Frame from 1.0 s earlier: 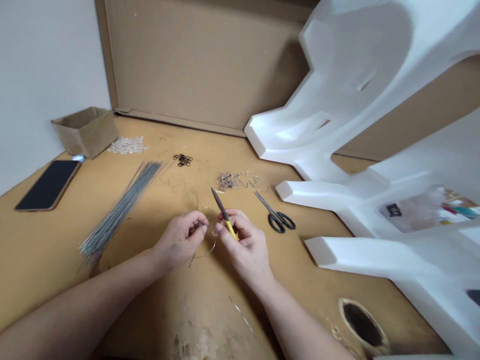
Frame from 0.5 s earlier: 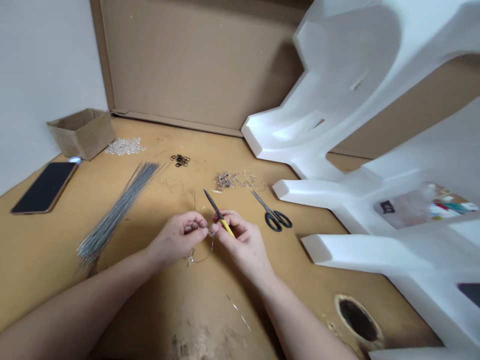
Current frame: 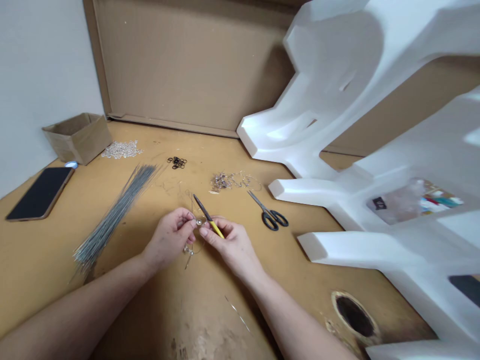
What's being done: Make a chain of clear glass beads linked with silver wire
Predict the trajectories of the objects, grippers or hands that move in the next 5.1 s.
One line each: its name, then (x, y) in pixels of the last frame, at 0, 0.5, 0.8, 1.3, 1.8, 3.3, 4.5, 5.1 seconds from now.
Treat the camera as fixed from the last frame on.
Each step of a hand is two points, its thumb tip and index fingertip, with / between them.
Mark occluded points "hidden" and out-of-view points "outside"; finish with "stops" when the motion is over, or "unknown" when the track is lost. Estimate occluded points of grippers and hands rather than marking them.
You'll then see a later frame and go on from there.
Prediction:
yellow-handled needle-nose pliers: (211, 221) (207, 224) (207, 225) (209, 227) (209, 222) (213, 226) (211, 222) (226, 214)
left hand: (197, 222)/(194, 224) (203, 228)/(201, 229) (201, 227)/(200, 231) (201, 229)/(196, 233) (203, 218)/(198, 224) (198, 231)/(194, 236) (201, 228)/(200, 228) (191, 224)/(187, 225)
right hand: (200, 228)/(204, 234) (202, 232)/(208, 244) (200, 231)/(198, 244) (202, 235)/(197, 253) (199, 230)/(199, 243) (205, 232)/(208, 247) (203, 231)/(202, 239) (219, 217)/(230, 229)

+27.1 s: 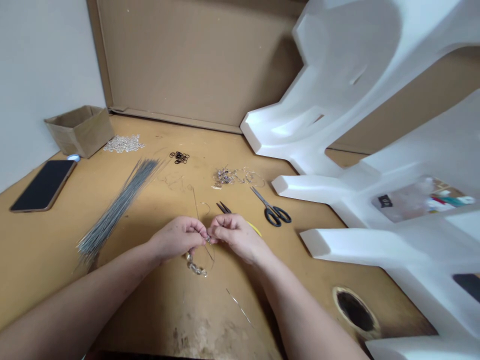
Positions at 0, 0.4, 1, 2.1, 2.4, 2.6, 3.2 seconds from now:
clear glass bead chain on silver wire: (196, 263) (197, 258) (199, 259) (197, 253) (194, 253) (196, 252) (197, 240)
left hand: (203, 240)/(206, 239) (206, 240)/(208, 239) (211, 241)/(210, 238) (209, 234)/(205, 231) (207, 231)/(204, 228) (206, 229)/(205, 227) (202, 232)/(204, 236)
right hand: (213, 232)/(212, 237) (212, 232)/(216, 235) (214, 233)/(219, 238) (211, 227)/(218, 236) (210, 221)/(218, 230) (210, 222)/(215, 228) (204, 229)/(210, 236)

